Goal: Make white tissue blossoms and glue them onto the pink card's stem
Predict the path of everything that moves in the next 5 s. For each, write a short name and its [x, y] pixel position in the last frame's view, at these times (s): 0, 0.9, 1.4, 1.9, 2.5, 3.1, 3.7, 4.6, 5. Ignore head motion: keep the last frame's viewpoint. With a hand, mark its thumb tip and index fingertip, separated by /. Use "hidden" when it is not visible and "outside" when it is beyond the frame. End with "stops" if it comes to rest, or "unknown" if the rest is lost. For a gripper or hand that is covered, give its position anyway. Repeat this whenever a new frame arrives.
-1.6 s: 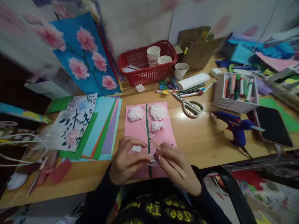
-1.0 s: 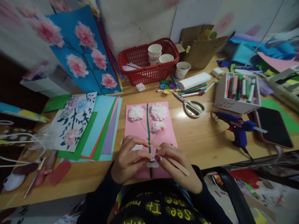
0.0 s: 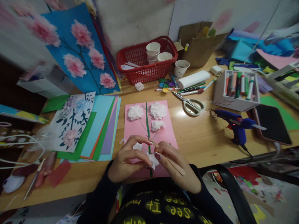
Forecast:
wooden-handled craft tool: [167, 158] [167, 161] [169, 162] [170, 165] [167, 159] [171, 152] [192, 156] [193, 161] [189, 163]
layered white tissue squares: [153, 161] [149, 162] [151, 165] [150, 163] [143, 171] [138, 156] hidden hidden hidden
thin white tissue piece: hidden hidden hidden hidden [153, 161] [156, 145] [162, 140] [161, 142] [160, 140]
left hand: [151, 166]/[151, 167] [146, 167]/[143, 164] [153, 168]/[151, 170] [151, 167]/[148, 169] [143, 175]/[138, 176] [144, 145]/[143, 141] [163, 142]/[153, 132] [166, 142]/[157, 132] [160, 136]/[155, 132]
right hand: [157, 154]/[158, 162] [154, 159]/[156, 168] [157, 154]/[160, 165] [157, 161]/[160, 171] [156, 158]/[159, 166] [162, 149]/[160, 152] [189, 151]/[185, 144] [187, 152]/[183, 150] [182, 154]/[179, 151]

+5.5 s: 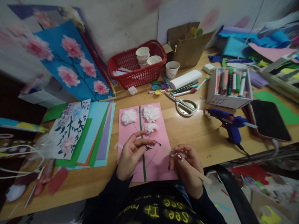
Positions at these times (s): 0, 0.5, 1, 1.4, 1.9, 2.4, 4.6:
wooden-handled craft tool: [184, 162] [181, 155] [174, 143] [172, 142] [171, 142] [169, 141] [181, 219]
thin white tissue piece: [153, 144] [149, 141] [155, 130] [157, 127] [157, 127] [157, 127] hidden
left hand: [150, 145]/[146, 132] [151, 142]/[142, 126] [153, 131]/[152, 115] [152, 128]/[154, 110] [153, 127]/[154, 111] [153, 127]/[154, 111] [126, 159]/[126, 161]
right hand: [177, 152]/[176, 151] [176, 145]/[175, 143] [171, 139]/[170, 135] [169, 139]/[167, 134] [167, 138]/[164, 133] [165, 137]/[162, 133] [170, 206]/[165, 186]

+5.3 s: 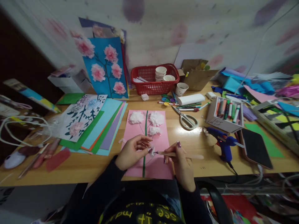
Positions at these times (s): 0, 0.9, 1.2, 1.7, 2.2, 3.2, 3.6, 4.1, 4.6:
wooden-handled craft tool: [179, 155] [181, 143] [184, 143] [180, 145] [180, 141] [180, 137] [178, 138] [177, 138] [175, 137]
thin white tissue piece: [152, 151] [159, 140] [159, 140] [156, 141] [148, 135] [161, 128] stops
left hand: [152, 150]/[151, 141] [163, 142]/[156, 134] [160, 140]/[157, 133] [158, 138]/[156, 133] [151, 134]/[146, 130] [159, 130]/[162, 122] [159, 129]/[162, 119] [159, 129]/[162, 117] [159, 129]/[164, 118]
right hand: [178, 143]/[167, 152] [183, 133]/[172, 140] [184, 131]/[173, 139] [179, 135]/[168, 143] [176, 132]/[168, 140] [176, 130]/[171, 136] [173, 131]/[169, 136] stops

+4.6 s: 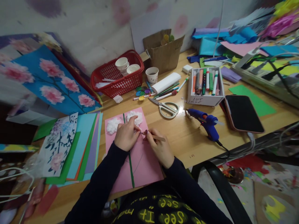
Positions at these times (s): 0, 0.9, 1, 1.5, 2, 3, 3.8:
wooden-handled craft tool: [153, 136] [151, 137] [150, 137] [144, 136] [146, 127] [150, 133] [156, 142]
left hand: [138, 132]/[139, 117] [139, 158]/[125, 134] [139, 158]/[125, 134] [140, 158]/[124, 133] [139, 159]/[126, 135] [138, 158]/[126, 134] [124, 153]/[118, 137]
right hand: [147, 132]/[145, 138] [143, 131]/[142, 139] [143, 131]/[142, 138] [138, 132]/[140, 140] [135, 127]/[139, 136] [140, 127]/[141, 136] [148, 134]/[145, 142]

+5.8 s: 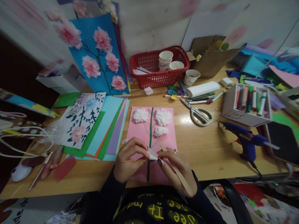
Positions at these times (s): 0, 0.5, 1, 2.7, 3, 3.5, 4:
wooden-handled craft tool: [175, 168] [176, 165] [175, 164] [194, 158] [185, 151] [181, 150] [174, 138]
layered white tissue squares: [152, 154] [145, 161] hidden hidden [128, 149] stops
thin white tissue piece: hidden [155, 154] [157, 151] [158, 141] [163, 136] [165, 136] hidden
left hand: [151, 155]/[149, 157] [141, 160]/[136, 164] [154, 152]/[155, 147] [158, 142]/[158, 141] [160, 137]/[164, 136] [157, 143]/[153, 127] [156, 148]/[151, 130]
right hand: [160, 160]/[155, 160] [162, 152]/[158, 157] [161, 151]/[157, 152] [197, 149]/[174, 144] [178, 139]/[167, 146] [170, 137]/[165, 144] [165, 128]/[164, 138]

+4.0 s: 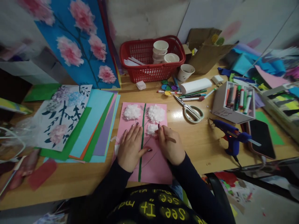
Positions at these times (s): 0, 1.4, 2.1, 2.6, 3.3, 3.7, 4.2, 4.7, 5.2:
wooden-handled craft tool: [167, 137] [180, 155] [179, 174] [178, 174] [178, 171] [176, 170] [174, 166] [166, 167] [186, 153]
thin white tissue piece: hidden [133, 138] [156, 164] [157, 168] [156, 163] [154, 157] [148, 152] [136, 145] [161, 137]
left hand: [148, 147]/[143, 128] [127, 141]/[128, 142] [155, 167]/[155, 158] [160, 172]/[159, 165] [151, 164]/[149, 149] [149, 155]/[144, 140] [141, 148]/[131, 135] [132, 143]/[122, 131] [158, 134]/[157, 122]
right hand: [158, 127]/[157, 136] [173, 147]/[167, 139] [161, 167]/[155, 170] [159, 167]/[155, 175] [159, 163]/[154, 168] [159, 160]/[153, 160] [159, 158]/[155, 159] [158, 161]/[153, 159] [186, 141]/[171, 143]

